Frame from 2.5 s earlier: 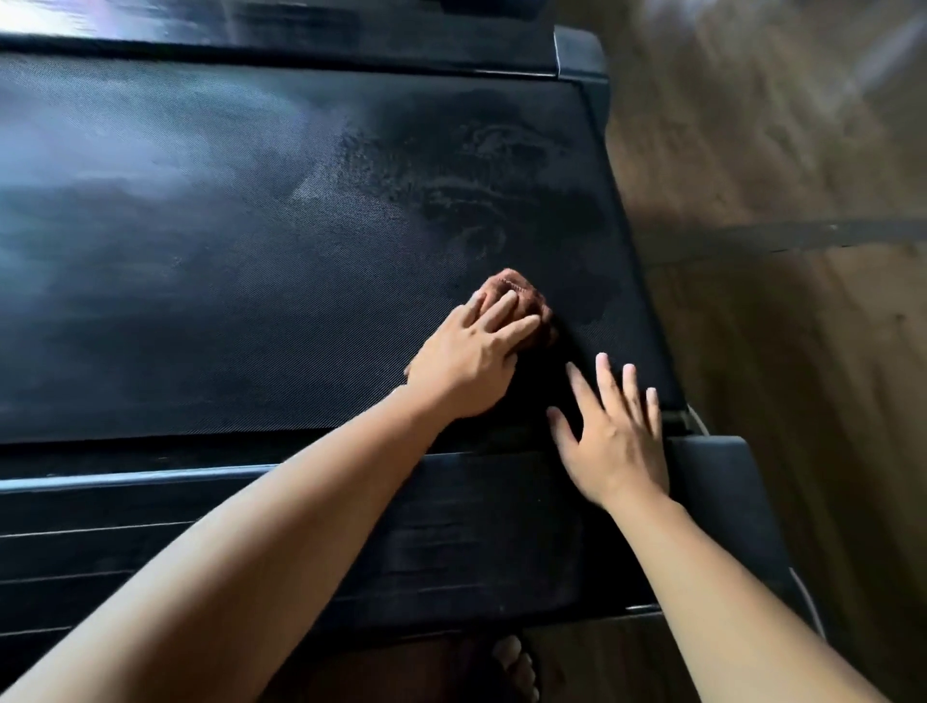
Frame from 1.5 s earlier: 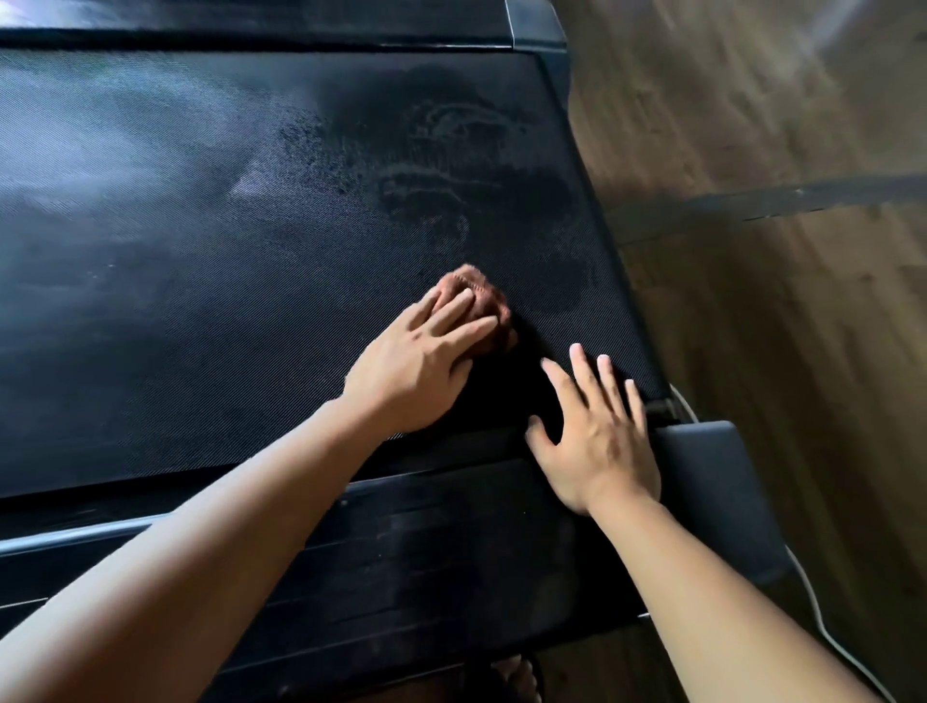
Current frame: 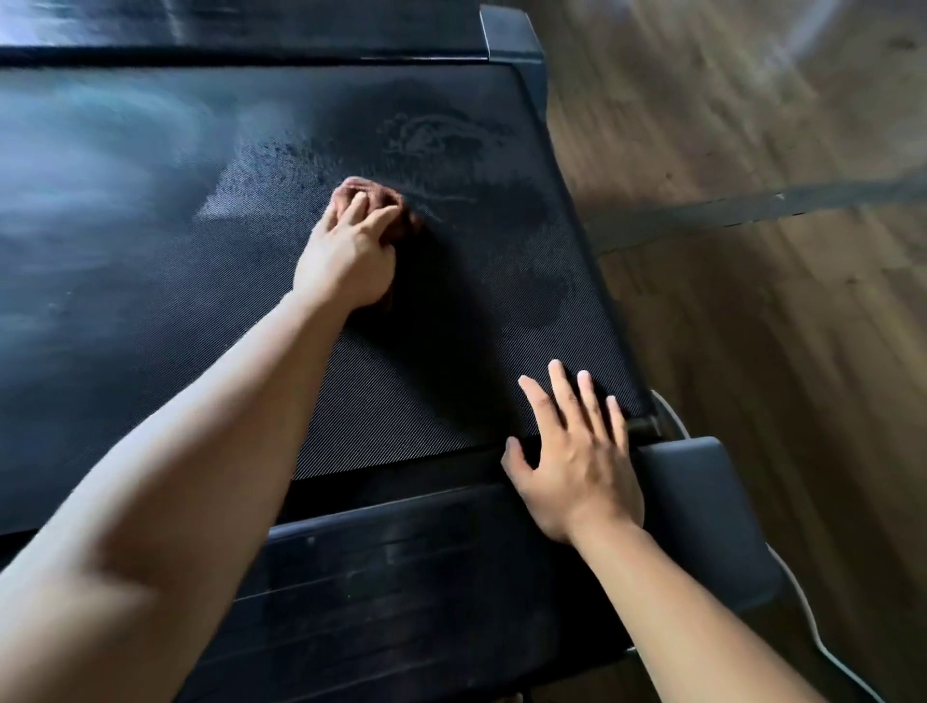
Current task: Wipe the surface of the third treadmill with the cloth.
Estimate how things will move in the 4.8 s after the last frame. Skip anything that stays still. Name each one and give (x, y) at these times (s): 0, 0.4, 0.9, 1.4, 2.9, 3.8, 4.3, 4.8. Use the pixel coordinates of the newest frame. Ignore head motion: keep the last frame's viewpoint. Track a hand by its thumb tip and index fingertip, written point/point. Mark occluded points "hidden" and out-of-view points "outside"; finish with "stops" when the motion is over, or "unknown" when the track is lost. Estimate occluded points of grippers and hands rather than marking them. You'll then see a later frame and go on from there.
brown cleaning cloth: (374, 213) (520, 290) (430, 277) (568, 361) (629, 319) (483, 284) (431, 258) (269, 217)
left hand: (391, 250)/(398, 214) (510, 338)/(530, 308) (438, 318)/(448, 266) (554, 424)/(576, 383) (614, 366)/(634, 345) (481, 325)/(497, 281) (436, 296)/(440, 251) (288, 249)/(284, 205)
right hand: (513, 440)/(527, 376) (514, 439)/(529, 380) (552, 437)/(558, 399) (641, 470)/(640, 417) (641, 464)/(639, 416) (641, 469)/(640, 418) (558, 378)/(572, 339) (407, 288)/(417, 264)

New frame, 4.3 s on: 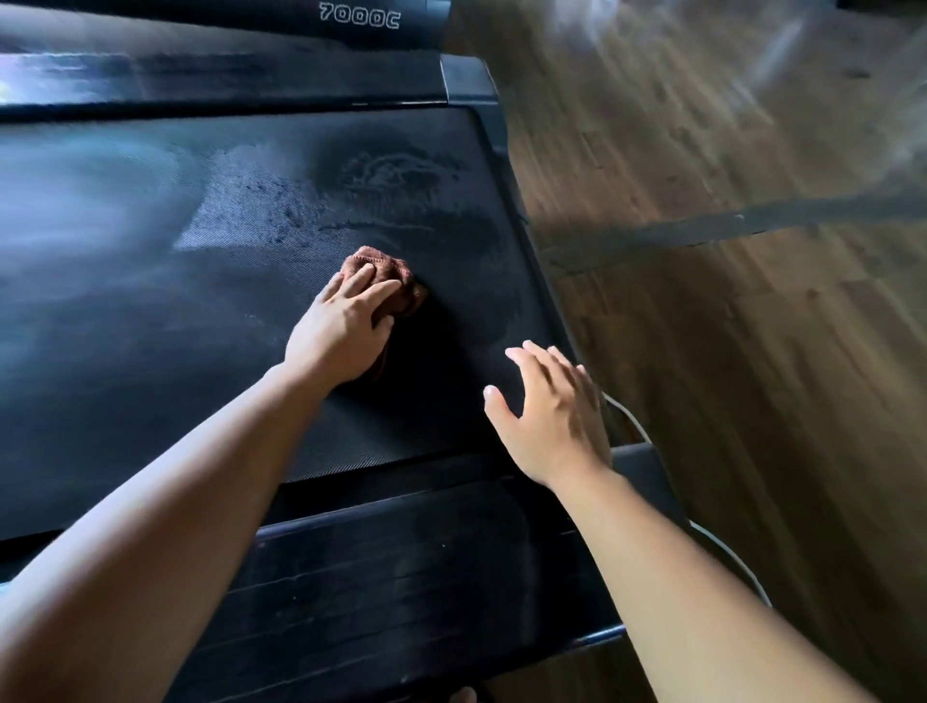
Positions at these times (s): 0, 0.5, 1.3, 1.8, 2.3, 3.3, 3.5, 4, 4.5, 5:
brown cleaning cloth: (382, 283) (234, 250) (323, 166) (190, 204) (319, 130) (398, 138) (418, 169) (369, 177) (407, 223) (447, 201)
left hand: (388, 318)/(392, 277) (252, 279)/(249, 239) (342, 197)/(352, 169) (215, 236)/(215, 203) (338, 158)/(347, 136) (413, 160)/(419, 161) (412, 200)/(432, 183) (383, 203)/(388, 170) (413, 257)/(418, 235) (453, 228)/(464, 196)
right hand: (492, 389)/(510, 354) (359, 311)/(371, 289) (409, 251)/(424, 223) (406, 252)/(422, 223) (407, 250)/(422, 220) (407, 250)/(422, 220) (409, 250)/(423, 221) (461, 265)/(470, 242) (494, 280)/(504, 251) (491, 281)/(508, 250)

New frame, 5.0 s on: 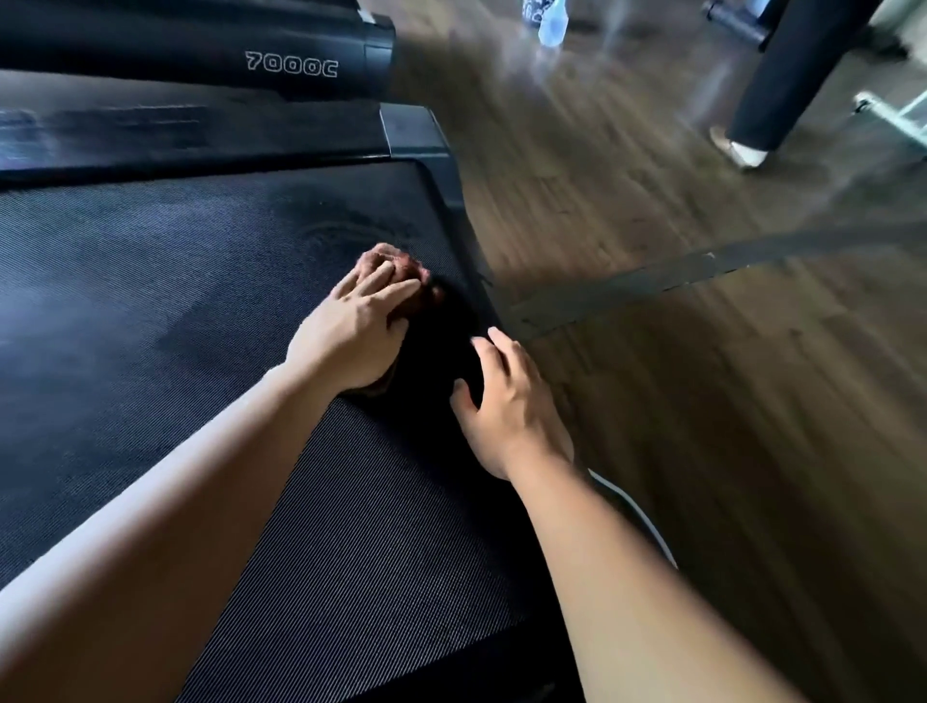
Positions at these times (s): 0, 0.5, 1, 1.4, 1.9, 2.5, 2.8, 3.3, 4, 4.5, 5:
brown cleaning cloth: (394, 281) (315, 270) (374, 276) (342, 214) (354, 230) (382, 193) (425, 246) (374, 200) (458, 328) (514, 481) (476, 584)
left hand: (404, 315)/(416, 273) (326, 300)/(329, 256) (383, 310)/(392, 267) (360, 239)/(358, 202) (368, 258)/(373, 215) (394, 222)/(405, 192) (418, 287)/(442, 262) (384, 231)/(397, 198) (457, 366)/(488, 327) (511, 529)/(551, 475) (452, 593)/(482, 535)
right hand: (458, 381)/(477, 337) (459, 378)/(477, 333) (458, 377)/(475, 330) (455, 374)/(473, 326) (454, 354)/(469, 314) (443, 338)/(461, 302) (443, 339)/(463, 307) (445, 340)/(463, 303) (508, 439)/(517, 404) (559, 586)/(571, 536) (523, 604)/(543, 554)

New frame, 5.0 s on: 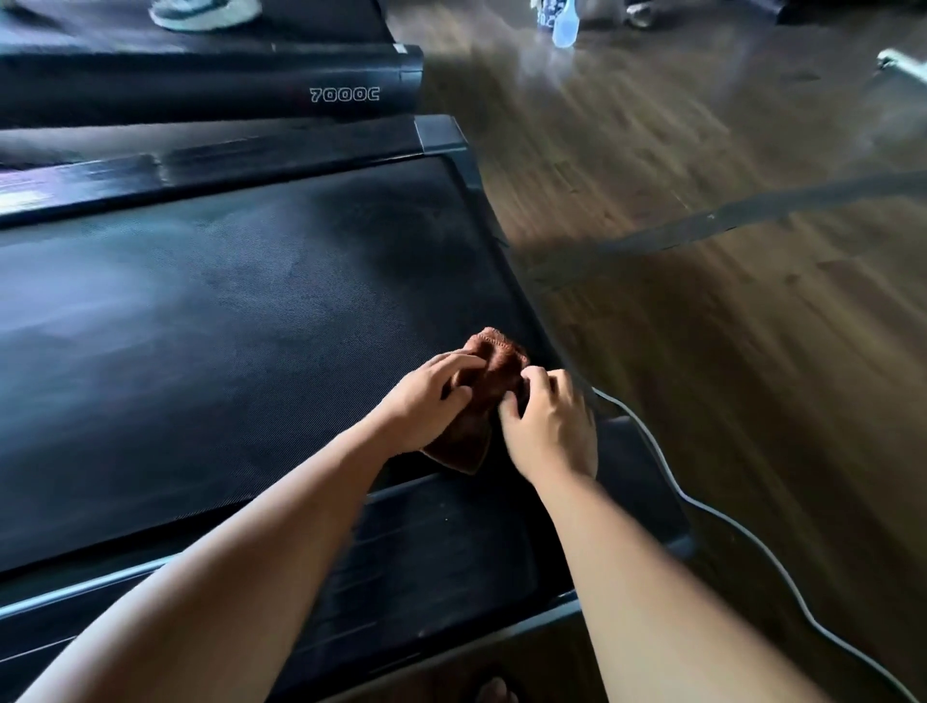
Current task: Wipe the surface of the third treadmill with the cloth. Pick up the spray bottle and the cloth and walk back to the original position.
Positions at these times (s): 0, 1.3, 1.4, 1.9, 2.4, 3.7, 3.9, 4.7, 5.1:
brown cleaning cloth: (482, 388) (430, 364) (424, 365) (419, 363) (313, 375) outside outside outside outside
left hand: (468, 390)/(486, 364) (309, 463)/(310, 439) (309, 463)/(310, 440) (306, 464)/(308, 441) (203, 479)/(203, 447) outside outside outside outside
right hand: (509, 394)/(524, 375) (412, 403)/(427, 355) (411, 403)/(422, 357) (412, 396)/(417, 356) (318, 407)/(314, 365) outside outside outside outside

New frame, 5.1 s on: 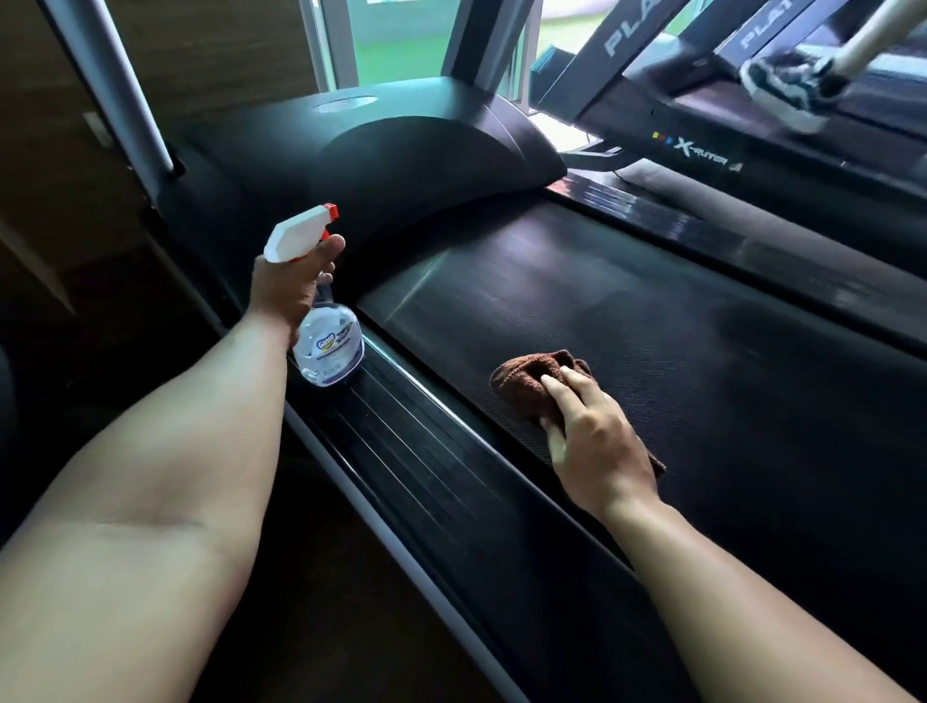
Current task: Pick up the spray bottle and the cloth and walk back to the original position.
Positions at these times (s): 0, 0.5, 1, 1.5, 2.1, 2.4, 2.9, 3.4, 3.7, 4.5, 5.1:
brown cleaning cloth: (545, 388) (602, 386) outside outside hidden hidden hidden hidden hidden hidden hidden
clear spray bottle with white and red trigger: (320, 307) (389, 309) (792, 419) outside hidden hidden hidden hidden hidden hidden hidden
left hand: (341, 240)/(326, 241) (422, 227)/(420, 214) (764, 309)/(769, 255) outside unknown
right hand: (545, 423)/(548, 375) (600, 420)/(603, 368) outside outside unknown

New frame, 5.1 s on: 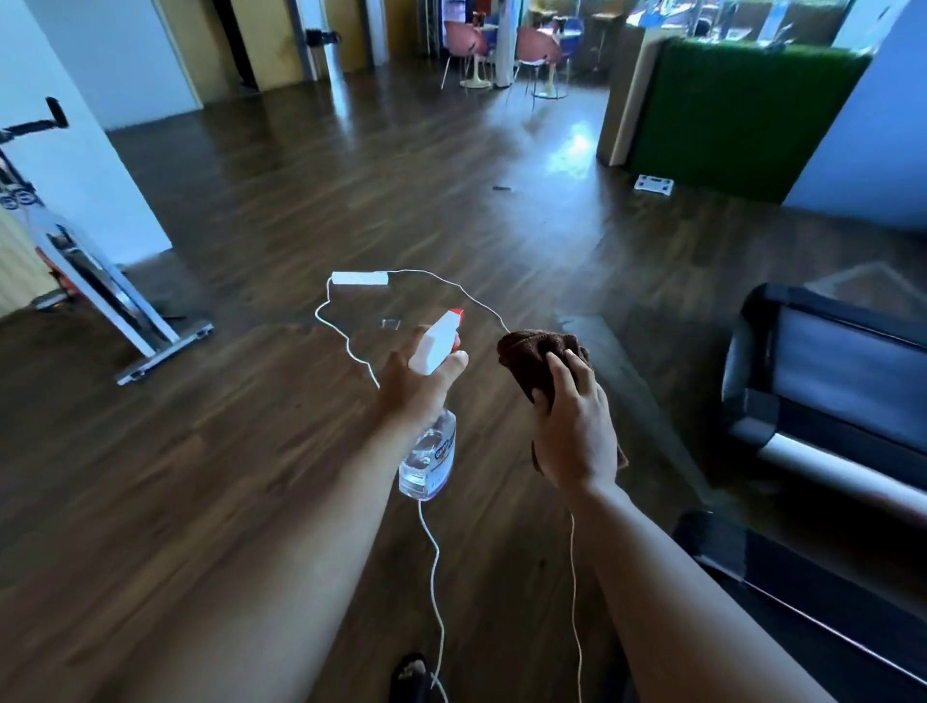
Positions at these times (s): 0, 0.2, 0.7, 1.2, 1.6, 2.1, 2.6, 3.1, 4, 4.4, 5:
brown cleaning cloth: (545, 371) (548, 324) (587, 239) (640, 199) (656, 174) (668, 140) (713, 126) (749, 115) (784, 92) (809, 76) (819, 66)
clear spray bottle with white and red trigger: (430, 420) (444, 352) (487, 253) (568, 201) (593, 180) (617, 144) (670, 125) (705, 111) (746, 91) (773, 77) (783, 68)
left hand: (462, 354)/(460, 344) (477, 300)/(476, 295) (519, 219)/(519, 215) (595, 172)/(593, 171) (618, 155)/(618, 154) (641, 123)/(641, 124) (692, 106)/(691, 106) (726, 95)/(724, 96) (767, 76)/(764, 78) (791, 62)/(788, 64) (801, 56)/(800, 56)
right hand: (543, 395)/(552, 356) (543, 340)/(556, 311) (582, 252)/(597, 231) (636, 210)/(648, 194) (652, 183)/(664, 169) (662, 149)/(677, 136) (709, 133)/(720, 122) (745, 121)/(755, 111) (780, 97)/(789, 89) (805, 81)/(815, 74) (816, 69)/(824, 63)

